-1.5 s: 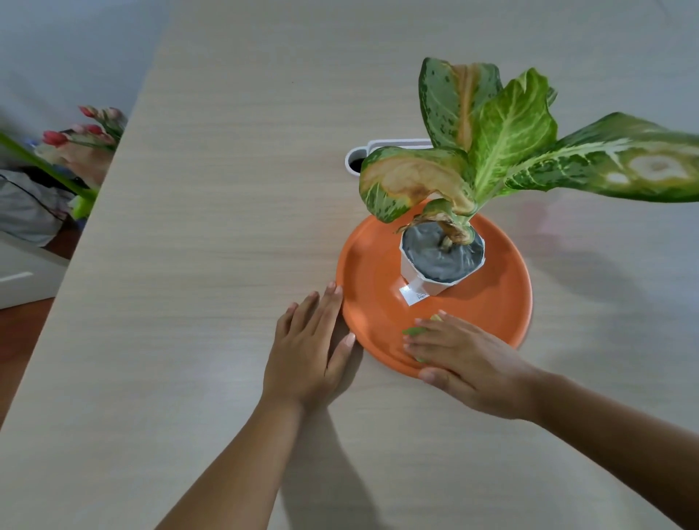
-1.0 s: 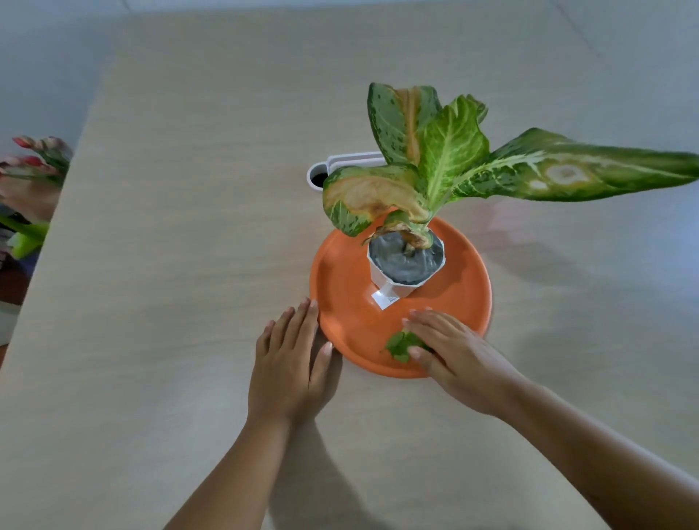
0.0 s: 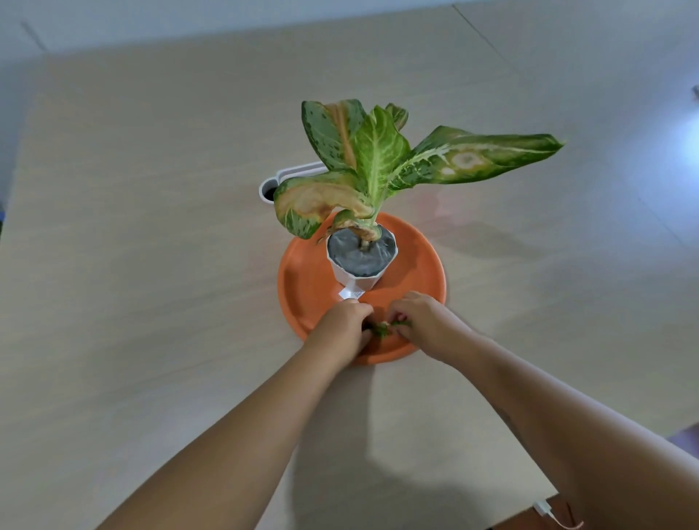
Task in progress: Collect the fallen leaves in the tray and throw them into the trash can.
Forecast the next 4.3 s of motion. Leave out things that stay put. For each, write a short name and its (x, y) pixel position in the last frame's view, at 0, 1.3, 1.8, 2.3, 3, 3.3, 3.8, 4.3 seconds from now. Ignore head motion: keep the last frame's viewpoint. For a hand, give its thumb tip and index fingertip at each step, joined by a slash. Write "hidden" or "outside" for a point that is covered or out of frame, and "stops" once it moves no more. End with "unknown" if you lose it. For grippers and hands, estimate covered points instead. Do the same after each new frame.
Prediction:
bunch of green leaf scraps: (378, 329) (360, 336) (360, 335) (361, 333) (347, 317) (343, 316) (337, 315) (304, 337)
small green leaf pieces: (399, 322) (403, 326) (402, 325) (401, 324) (419, 299) (408, 301) (404, 287) (362, 317)
left hand: (366, 334)/(367, 325) (354, 340)/(351, 331) (351, 334)/(350, 335) (352, 332)/(352, 333) (350, 308)/(346, 309) unknown
right hand: (403, 333)/(391, 325) (411, 303)/(407, 309) (402, 323)/(400, 333) (413, 325)/(422, 332) (418, 291)/(416, 300) (405, 293)/(407, 304) (403, 286)/(405, 296) (371, 304)/(370, 316)

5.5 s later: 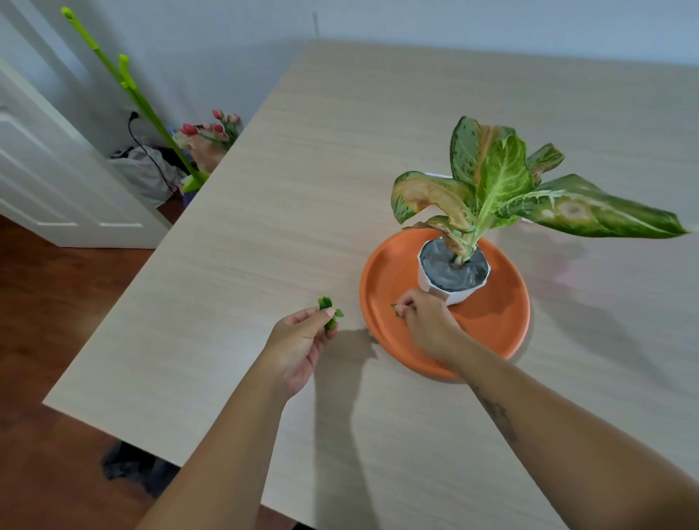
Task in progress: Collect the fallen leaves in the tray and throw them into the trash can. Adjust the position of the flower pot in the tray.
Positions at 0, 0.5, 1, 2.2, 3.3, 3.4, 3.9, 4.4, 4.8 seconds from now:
bunch of green leaf scraps: (329, 313) (349, 323) (209, 386) (69, 466) (83, 456) (83, 456) hidden hidden hidden
small green leaf pieces: (395, 309) (445, 324) (282, 364) (99, 428) (105, 443) (105, 443) hidden hidden hidden
left hand: (332, 310)/(336, 311) (354, 322)/(357, 322) (213, 387)/(214, 388) (71, 465)/(76, 464) (77, 460)/(77, 458) (48, 463)/(54, 461) outside (230, 374)/(228, 330) (377, 358)/(362, 286)
right hand: (404, 307)/(399, 315) (446, 322)/(445, 325) (283, 367)/(277, 370) (98, 427)/(93, 430) (115, 414)/(103, 423) (86, 419)/(72, 430) (32, 407)/(29, 413) (338, 375)/(341, 366) (432, 301)/(478, 271)

